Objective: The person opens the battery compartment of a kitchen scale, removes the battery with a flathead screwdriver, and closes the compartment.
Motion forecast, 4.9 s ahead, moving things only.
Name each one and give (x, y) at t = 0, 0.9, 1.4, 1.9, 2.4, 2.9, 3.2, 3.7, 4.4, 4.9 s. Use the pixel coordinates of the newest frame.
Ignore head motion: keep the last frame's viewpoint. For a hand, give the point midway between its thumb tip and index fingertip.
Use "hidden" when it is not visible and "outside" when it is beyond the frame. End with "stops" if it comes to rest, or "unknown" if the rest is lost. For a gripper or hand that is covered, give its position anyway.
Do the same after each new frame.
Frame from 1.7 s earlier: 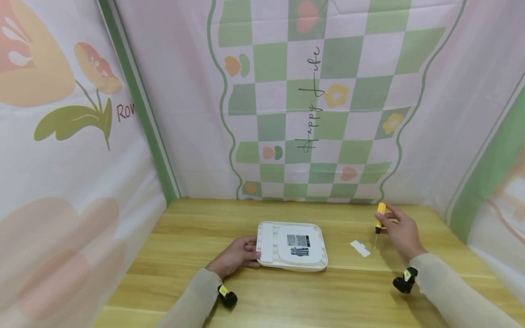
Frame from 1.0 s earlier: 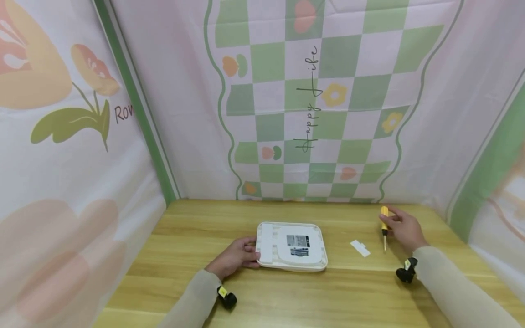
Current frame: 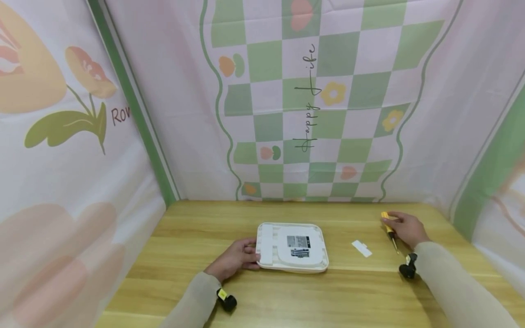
right hand: (396, 215) (394, 220) (394, 221) (394, 221) (389, 214) (375, 215) (367, 216) (352, 222) (336, 232) (328, 239)

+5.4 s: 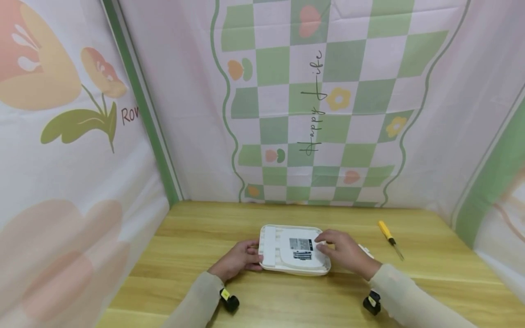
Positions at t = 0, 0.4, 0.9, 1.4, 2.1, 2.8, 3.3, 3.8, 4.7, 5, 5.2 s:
small dark battery: (302, 253) (302, 253) (302, 253) (302, 253) (303, 253) (302, 252) (302, 252) (305, 248) (311, 242) (314, 240) (315, 239)
right hand: (327, 244) (326, 247) (322, 251) (320, 253) (320, 253) (318, 250) (316, 248) (316, 243) (323, 233) stops

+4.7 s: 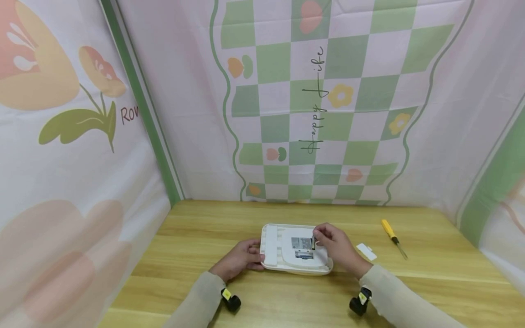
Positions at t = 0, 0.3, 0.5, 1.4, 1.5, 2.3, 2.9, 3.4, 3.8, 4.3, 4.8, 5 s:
small dark battery: (313, 241) (316, 239) (316, 238) (329, 232) (332, 231) (334, 230) (343, 226) (352, 223) (355, 223) stops
right hand: (325, 232) (326, 230) (327, 230) (340, 222) (342, 220) (344, 222) (353, 217) (362, 215) stops

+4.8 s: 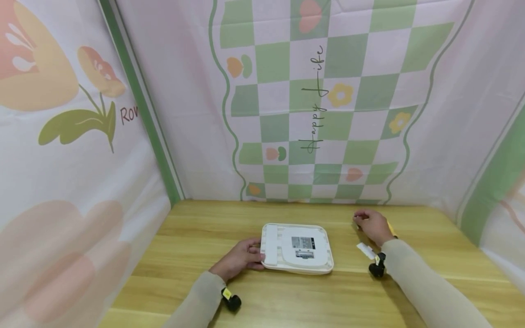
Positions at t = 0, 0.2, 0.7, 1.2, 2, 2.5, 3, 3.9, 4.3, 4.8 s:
right hand: (365, 217) (365, 217) (363, 219) (363, 220) (363, 221) (364, 222) (366, 223) (354, 226) (347, 229) (340, 232)

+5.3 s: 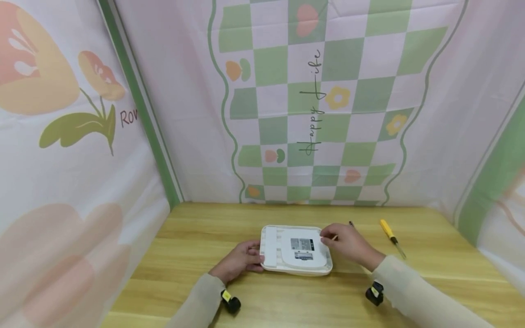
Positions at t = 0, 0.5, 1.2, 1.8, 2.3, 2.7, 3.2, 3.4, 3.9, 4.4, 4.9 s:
right hand: (331, 238) (324, 242) (317, 250) (314, 256) (313, 260) (314, 259) (316, 258) (316, 258) (316, 256) (315, 252) (315, 248)

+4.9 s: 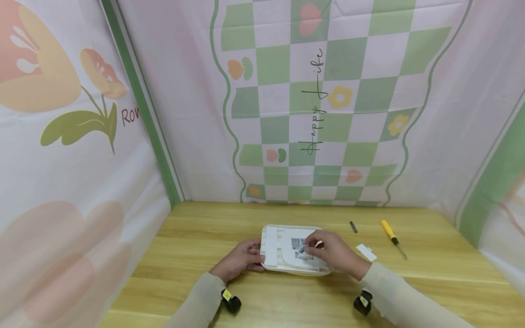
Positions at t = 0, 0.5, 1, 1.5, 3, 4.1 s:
small dark battery: (305, 248) (310, 243) (318, 238) (328, 236) (352, 225) (346, 235)
right hand: (316, 248) (317, 242) (325, 232) (335, 228) (359, 216) (353, 229)

